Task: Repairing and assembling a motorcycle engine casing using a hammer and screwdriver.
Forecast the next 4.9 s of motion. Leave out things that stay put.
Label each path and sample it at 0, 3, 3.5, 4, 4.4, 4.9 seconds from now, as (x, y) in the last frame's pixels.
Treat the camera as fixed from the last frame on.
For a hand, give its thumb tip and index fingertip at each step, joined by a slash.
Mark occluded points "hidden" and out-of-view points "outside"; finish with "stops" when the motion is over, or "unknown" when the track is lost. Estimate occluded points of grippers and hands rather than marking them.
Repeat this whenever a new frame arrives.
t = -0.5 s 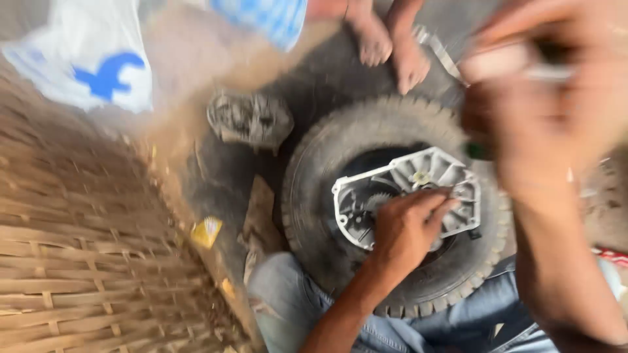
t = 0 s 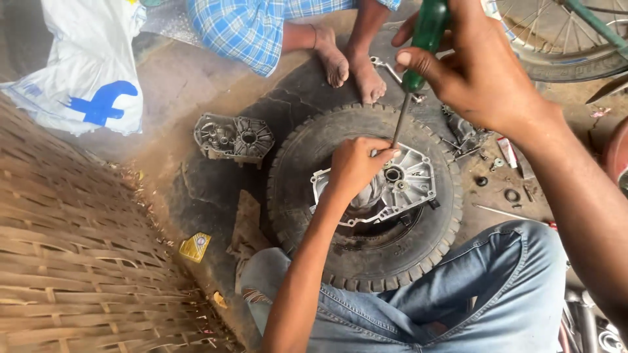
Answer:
green-handled screwdriver: (412, 83) (412, 102) (434, 128) (451, 148) (412, 33) (430, 72)
grey cloth rag: (366, 194) hidden hidden hidden (382, 60) (444, 13)
left hand: (399, 152)/(394, 144) (393, 161)/(393, 155) (389, 165)/(391, 159) (396, 178)/(396, 176) (377, 68)/(355, 47) (482, 11)/(468, 3)
right hand: (403, 55)/outside (462, 15)/(467, 57) unknown

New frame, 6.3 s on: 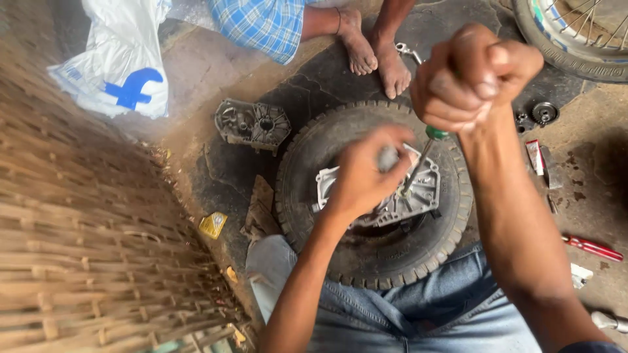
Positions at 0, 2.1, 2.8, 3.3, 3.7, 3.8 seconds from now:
grey cloth rag: (388, 159) (394, 280) (315, 258) (326, 268) stops
ball-peen hammer: hidden (607, 333) (607, 333) (565, 308) (549, 296) (542, 294)
left hand: (412, 152)/(405, 135) (420, 306)/(417, 275) (310, 238)/(313, 220) (325, 248)/(333, 232) (325, 251)/(338, 234) (326, 252)/(341, 238)
right hand: (495, 53)/(485, 93) (446, 264)/(379, 237) (494, 300)/(498, 301) (518, 290)/(526, 296) (518, 296)/(523, 293) (500, 300)/(504, 292)

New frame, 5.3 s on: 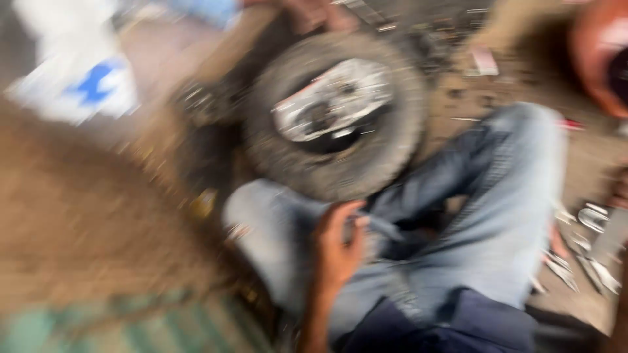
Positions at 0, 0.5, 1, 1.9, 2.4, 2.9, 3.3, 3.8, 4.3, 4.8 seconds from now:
grey cloth rag: hidden hidden hidden (283, 176) (395, 257) (377, 250) stops
ball-peen hammer: hidden hidden hidden hidden hidden (585, 254) (514, 193) (523, 232) (547, 241) (539, 236)
steel impact driver: hidden hidden hidden hidden hidden (610, 224) (454, 189) (348, 152) (345, 119) (375, 89)

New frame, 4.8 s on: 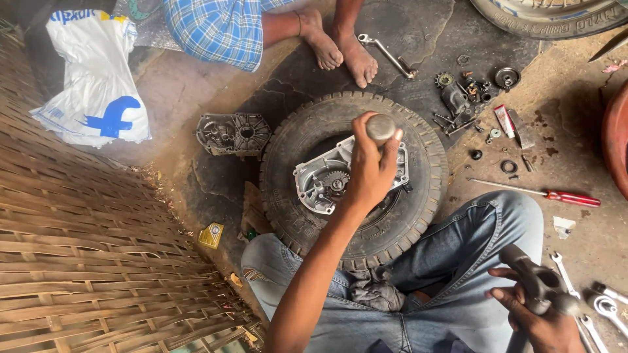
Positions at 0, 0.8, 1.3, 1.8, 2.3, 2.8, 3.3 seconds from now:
ball-peen hammer: (535, 292) (481, 148) (435, 86) (425, 102) (429, 101) (451, 82) (436, 99)
steel impact driver: (380, 137) (368, 135) (395, 132) (388, 132) (385, 131) (407, 126) (393, 131)
left hand: (397, 127)/(382, 117) (393, 118)/(384, 139) (417, 126)/(413, 132) (417, 122)/(415, 126) (413, 127)/(412, 131) (430, 132)/(422, 140) (419, 111)/(406, 111)
right hand: (502, 295)/(516, 279) (492, 177)/(493, 151) (448, 116)/(444, 86) (440, 133)/(443, 97) (456, 130)/(452, 105) (483, 121)/(473, 81) (454, 132)/(453, 96)

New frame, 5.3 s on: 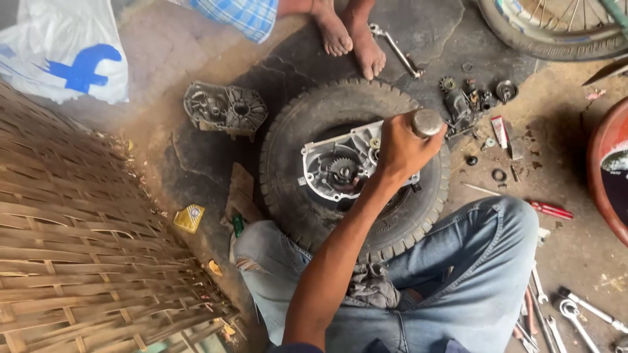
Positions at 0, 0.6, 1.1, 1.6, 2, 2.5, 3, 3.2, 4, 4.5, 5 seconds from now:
ball-peen hammer: hidden (499, 85) (494, 87) (519, 185) (532, 236) (520, 275) (519, 248) (508, 185) (454, 77) (480, 60) (485, 60)
steel impact driver: (420, 130) (412, 132) (423, 133) (420, 127) (365, 116) (354, 108) (386, 111) (383, 105) (396, 112) (406, 110) (407, 110)
left hand: (444, 124)/(437, 127) (435, 130)/(432, 127) (441, 123)/(435, 126) (438, 127)/(434, 128) (379, 84)/(374, 100) (364, 75)/(358, 93) (417, 93)/(401, 109) (412, 91)/(403, 109) (420, 113)/(414, 108) (425, 109)/(419, 114) (428, 110)/(423, 114)
right hand: (567, 131)/(568, 99) (510, 126)/(511, 89) (506, 131)/(505, 95) unknown

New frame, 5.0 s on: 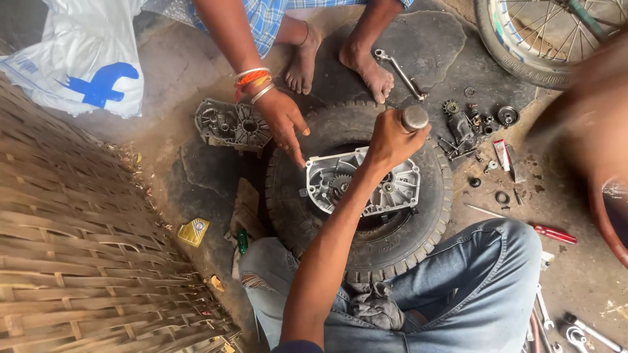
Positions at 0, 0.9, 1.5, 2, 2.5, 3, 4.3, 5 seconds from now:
grey cloth rag: (376, 306) (376, 306) (376, 306) (376, 306) (393, 317) (429, 315) (415, 273) (422, 312)
ball-peen hammer: (477, 79) (486, 78) (456, 109) (527, 238) (570, 350) (530, 338) hidden hidden
steel impact driver: (408, 126) (410, 125) (406, 123) (434, 147) (526, 324) hidden hidden hidden
left hand: (428, 126)/(423, 130) (432, 125)/(426, 126) (430, 128)/(425, 127) (470, 130)/(453, 138) (389, 319)/(386, 298) (410, 314)/(404, 304) outside outside
right hand: (472, 138)/(469, 116) (487, 129)/(488, 101) (500, 139)/(501, 122) (512, 230)/(507, 200) (537, 340)/(536, 319) (507, 332)/(529, 304) (421, 269)/(416, 258) (426, 312)/(419, 299)

